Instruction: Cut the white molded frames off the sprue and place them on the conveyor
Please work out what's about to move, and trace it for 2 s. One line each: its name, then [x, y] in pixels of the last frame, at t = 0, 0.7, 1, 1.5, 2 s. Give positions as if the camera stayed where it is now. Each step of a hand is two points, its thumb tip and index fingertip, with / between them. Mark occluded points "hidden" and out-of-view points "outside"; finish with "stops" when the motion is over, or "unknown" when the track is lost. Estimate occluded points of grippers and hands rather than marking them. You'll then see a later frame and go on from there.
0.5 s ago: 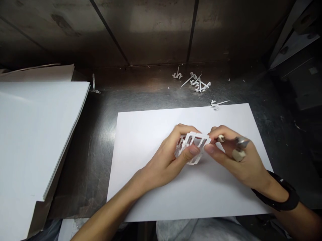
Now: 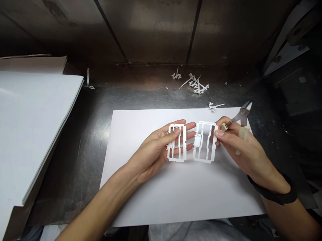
side cutters with beige handles: [241, 118] [228, 121] [227, 121] hidden hidden
white molded plastic frame: [177, 143] [179, 145] [180, 146] [167, 145] [157, 142]
white molded plastic frame: [205, 142] [201, 145] [201, 145] outside outside
left hand: [184, 129]/[186, 122] [173, 123]/[189, 122] [176, 126]/[189, 123] [173, 129]/[173, 127] [172, 129]/[170, 130]
right hand: [215, 131]/[218, 137] [208, 132]/[212, 140] [207, 132]/[211, 140] [305, 110]/[281, 128] [315, 109]/[284, 121]

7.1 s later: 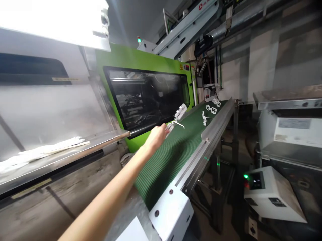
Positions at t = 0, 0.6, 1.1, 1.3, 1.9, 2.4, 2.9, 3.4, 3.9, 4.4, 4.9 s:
pair of white frames on a sprue: [176, 120] [132, 178] outside outside outside outside outside outside outside outside outside

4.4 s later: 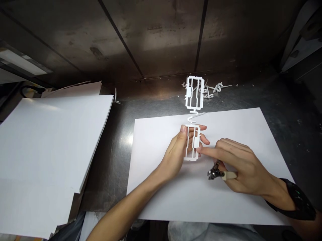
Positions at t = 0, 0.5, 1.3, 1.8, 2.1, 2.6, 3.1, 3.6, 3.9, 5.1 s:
side cutters with beige handles: [219, 174] [224, 157] [232, 131] [232, 123] [235, 122] [234, 121] [255, 116] [240, 122] [235, 127] [220, 146]
pair of white frames on a sprue: [193, 118] [214, 145] [184, 124] [180, 118] [177, 115] [184, 115] [199, 117] [190, 108] [188, 108] [208, 126]
left hand: [185, 124]/[206, 129] [197, 135]/[216, 164] [201, 133]/[211, 122] [180, 123]/[201, 118] [169, 119]/[199, 121] [178, 117]/[197, 135] [200, 132]/[202, 130] [177, 116]/[201, 123] [170, 116]/[202, 122] [193, 132]/[201, 142]

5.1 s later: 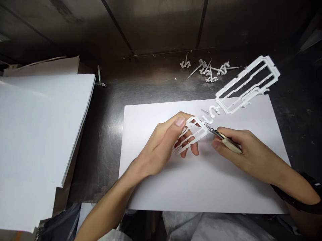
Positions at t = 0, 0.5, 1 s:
pair of white frames on a sprue: [211, 114] [213, 121] [214, 125]
left hand: [191, 121]/[201, 133] [203, 141]/[198, 141] [203, 142]/[197, 144]
right hand: [212, 143]/[229, 152] [211, 146]/[221, 154] unknown

